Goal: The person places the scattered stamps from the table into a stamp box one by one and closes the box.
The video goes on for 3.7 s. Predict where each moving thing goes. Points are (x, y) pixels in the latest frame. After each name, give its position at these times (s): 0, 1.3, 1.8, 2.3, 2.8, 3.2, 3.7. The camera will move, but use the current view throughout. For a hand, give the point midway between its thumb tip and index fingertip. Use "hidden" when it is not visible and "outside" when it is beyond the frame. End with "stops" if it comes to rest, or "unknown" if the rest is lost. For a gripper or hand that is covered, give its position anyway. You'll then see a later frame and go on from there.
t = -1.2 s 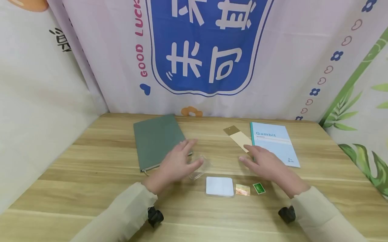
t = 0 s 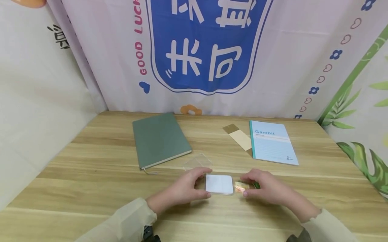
orange and yellow stamp: (242, 188) (240, 186) (239, 186) (240, 180) (228, 180) (219, 183) (215, 185)
right hand: (235, 185) (236, 184) (236, 184) (235, 178) (224, 177) (214, 178) (210, 180)

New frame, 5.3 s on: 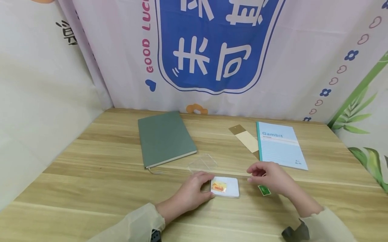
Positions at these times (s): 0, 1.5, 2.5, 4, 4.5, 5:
green stamp: (264, 190) (266, 190) (247, 183) (232, 188) stops
left hand: (210, 185) (209, 185) (209, 184) (205, 176) (192, 165) (193, 167)
right hand: (241, 177) (257, 188) (241, 178) (225, 170) (207, 160) (205, 161)

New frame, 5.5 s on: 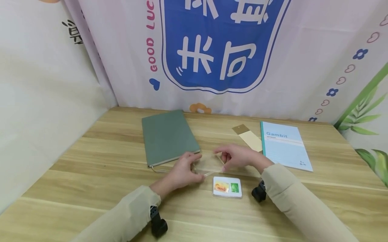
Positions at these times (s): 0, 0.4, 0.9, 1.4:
clear plastic box lid: (209, 164) (215, 164) (225, 174) hidden
left hand: (198, 165) (202, 164) (209, 170) unknown
right hand: (211, 160) (219, 162) (230, 172) unknown

